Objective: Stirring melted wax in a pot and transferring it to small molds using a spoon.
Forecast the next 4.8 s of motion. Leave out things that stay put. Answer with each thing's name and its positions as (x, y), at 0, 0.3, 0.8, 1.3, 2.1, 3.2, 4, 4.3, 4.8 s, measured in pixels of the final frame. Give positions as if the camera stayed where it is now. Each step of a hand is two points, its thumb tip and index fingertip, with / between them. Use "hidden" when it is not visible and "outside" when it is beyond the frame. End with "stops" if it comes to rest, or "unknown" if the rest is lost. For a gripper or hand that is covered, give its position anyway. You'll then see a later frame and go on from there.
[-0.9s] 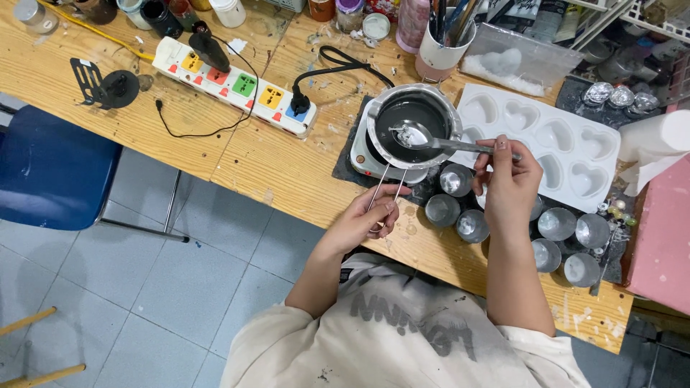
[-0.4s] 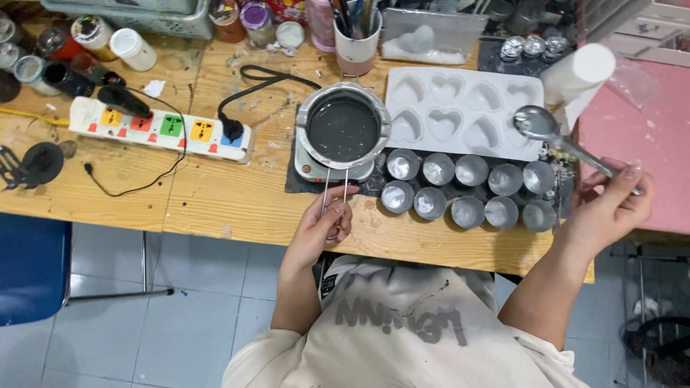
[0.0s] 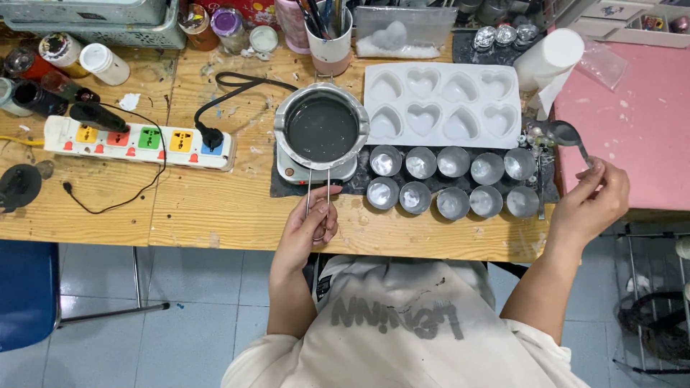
metal spoon: (580, 149) (480, 127) (346, 137) (348, 150) (348, 156) (589, 156) (354, 144) (355, 150) (357, 131)
right hand: (600, 172)/(588, 168) (537, 141)/(517, 149) (356, 136)/(354, 135) (382, 134)/(371, 142) (381, 153)/(372, 155) (610, 180)/(599, 179) (361, 144)/(364, 146) (376, 136)/(365, 148) (381, 128)/(377, 131)

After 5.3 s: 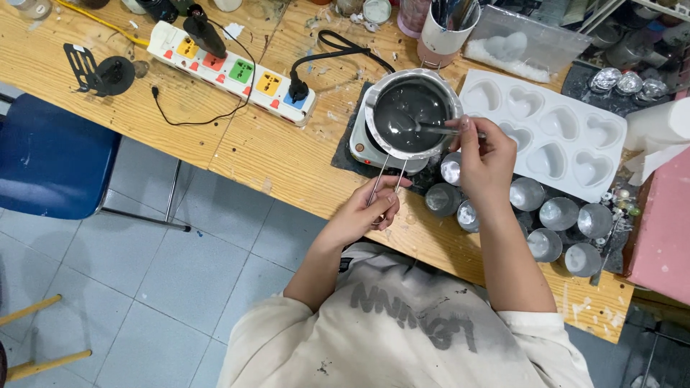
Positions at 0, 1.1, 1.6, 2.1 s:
metal spoon: (437, 128) (430, 135) (444, 144) (440, 139)
right hand: (463, 121)/(450, 125) (469, 128)/(455, 130) (481, 140)/(469, 142) (459, 135)/(451, 138)

